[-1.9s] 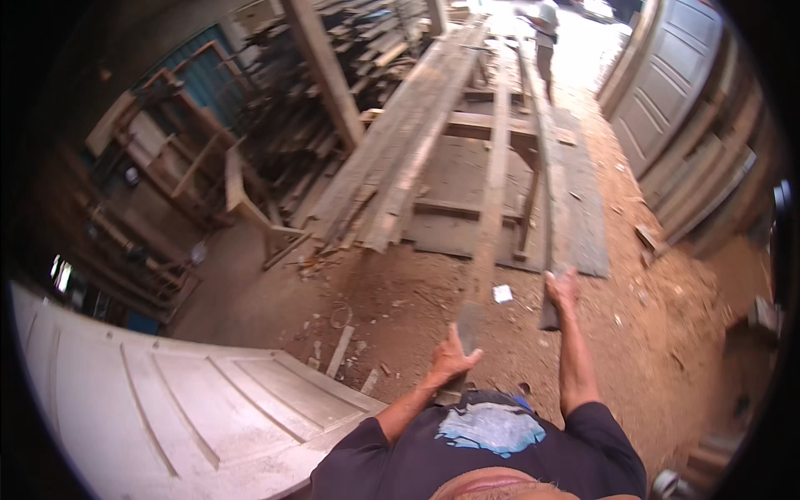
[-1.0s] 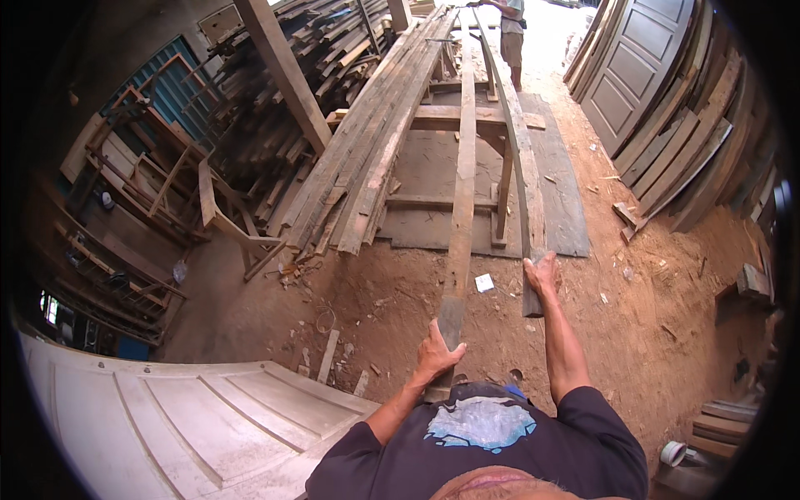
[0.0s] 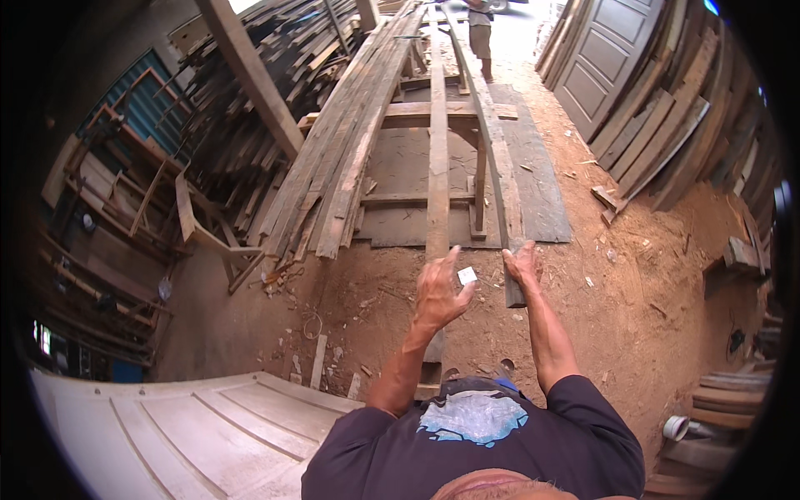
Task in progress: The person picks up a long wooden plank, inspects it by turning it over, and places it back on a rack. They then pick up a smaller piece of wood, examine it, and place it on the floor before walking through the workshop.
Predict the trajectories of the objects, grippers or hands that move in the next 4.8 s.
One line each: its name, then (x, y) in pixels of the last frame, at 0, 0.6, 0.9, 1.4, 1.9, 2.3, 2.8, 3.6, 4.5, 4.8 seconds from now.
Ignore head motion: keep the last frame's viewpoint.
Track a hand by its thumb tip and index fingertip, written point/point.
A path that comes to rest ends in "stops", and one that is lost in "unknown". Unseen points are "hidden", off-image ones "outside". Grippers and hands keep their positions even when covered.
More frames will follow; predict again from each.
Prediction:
left hand: (472, 282)/(455, 242) (484, 275)/(471, 229) (469, 288)/(448, 244) (438, 354)/(437, 341) (432, 354)/(431, 334) (433, 354)/(431, 334) (434, 354)/(434, 334) (434, 355)/(434, 336) (433, 357)/(431, 335) (429, 334)/(418, 306)

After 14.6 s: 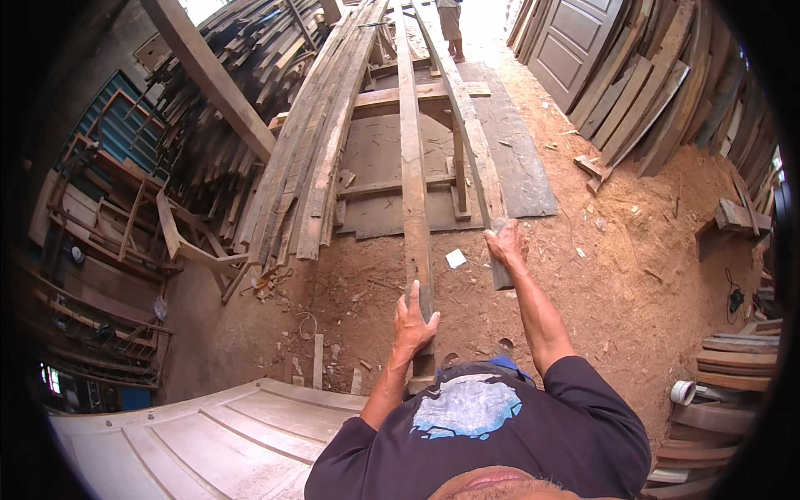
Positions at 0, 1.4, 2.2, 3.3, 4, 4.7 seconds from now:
long wooden plank with notched end: (412, 171) (412, 172) (410, 173) (412, 170) (459, 89) (448, 124)
left hand: (436, 315)/(413, 280) (437, 315)/(413, 281) (420, 307)/(391, 283) (405, 339)/(434, 341) (474, 348)/(509, 277) (457, 351)/(484, 302)
right hand: (488, 234)/(511, 226) (488, 233)/(511, 224) (488, 231)/(512, 223) (438, 311)/(425, 322) (548, 233)/(501, 240) (509, 263)/(477, 272)

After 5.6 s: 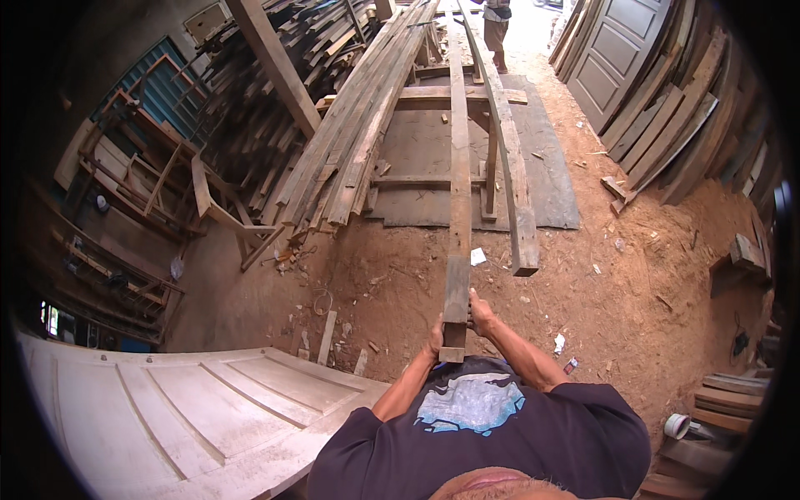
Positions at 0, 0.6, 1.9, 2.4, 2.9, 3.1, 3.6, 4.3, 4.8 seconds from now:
long wooden plank with notched end: (460, 169) (459, 164) (462, 159) (464, 161) (475, 173) (474, 169) (478, 164) (468, 172) (476, 159)
left hand: (443, 311)/(466, 310) (467, 339)/(448, 313) (457, 328)/(457, 321) (460, 315)/(462, 317) (473, 348)/(473, 342) (472, 349)/(472, 343) (482, 344)/(479, 331) (464, 351)/(467, 342) (470, 344)/(470, 340)
right hand: (470, 289)/(454, 301) (448, 303)/(472, 293) (451, 299)/(465, 286) (457, 284)/(463, 273) (470, 322)/(475, 303) (468, 322)/(473, 302) (477, 320)/(474, 304) (462, 327)/(469, 303) (468, 319)/(481, 300)

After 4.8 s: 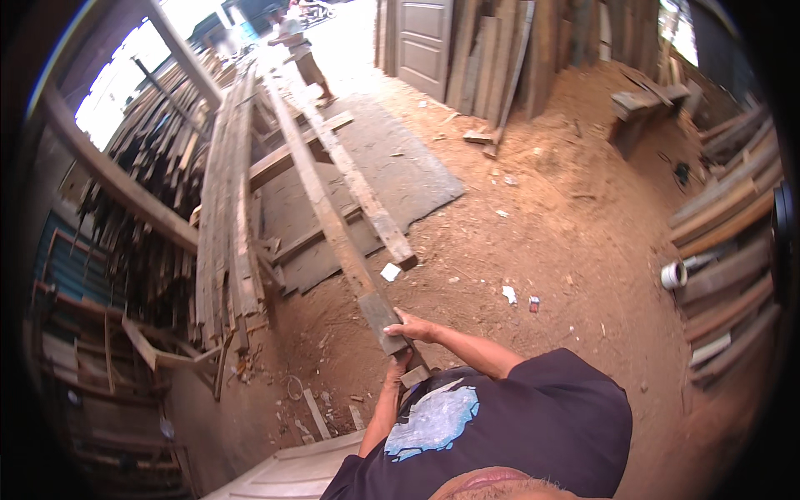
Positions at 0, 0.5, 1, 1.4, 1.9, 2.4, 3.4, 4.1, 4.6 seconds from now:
long wooden plank with notched end: (319, 200) (317, 196) (315, 208) (328, 215) (334, 212) (329, 221) (326, 231) (326, 231) (308, 181)
left hand: (409, 349)/(410, 345) (401, 341)/(406, 340) (414, 367)/(419, 368) (426, 363)/(426, 359) (430, 354)/(430, 350) (429, 375)/(430, 369) (363, 366)/(344, 368) (340, 282)/(317, 291) (346, 260)/(322, 267)
right hand: (386, 331)/(394, 309) (377, 322)/(388, 304) (393, 351)/(405, 326) (406, 354)/(404, 325) (406, 338)/(404, 321) (405, 358)/(399, 342) (495, 335)/(501, 331) (524, 320)/(529, 327) (507, 275)/(510, 281)

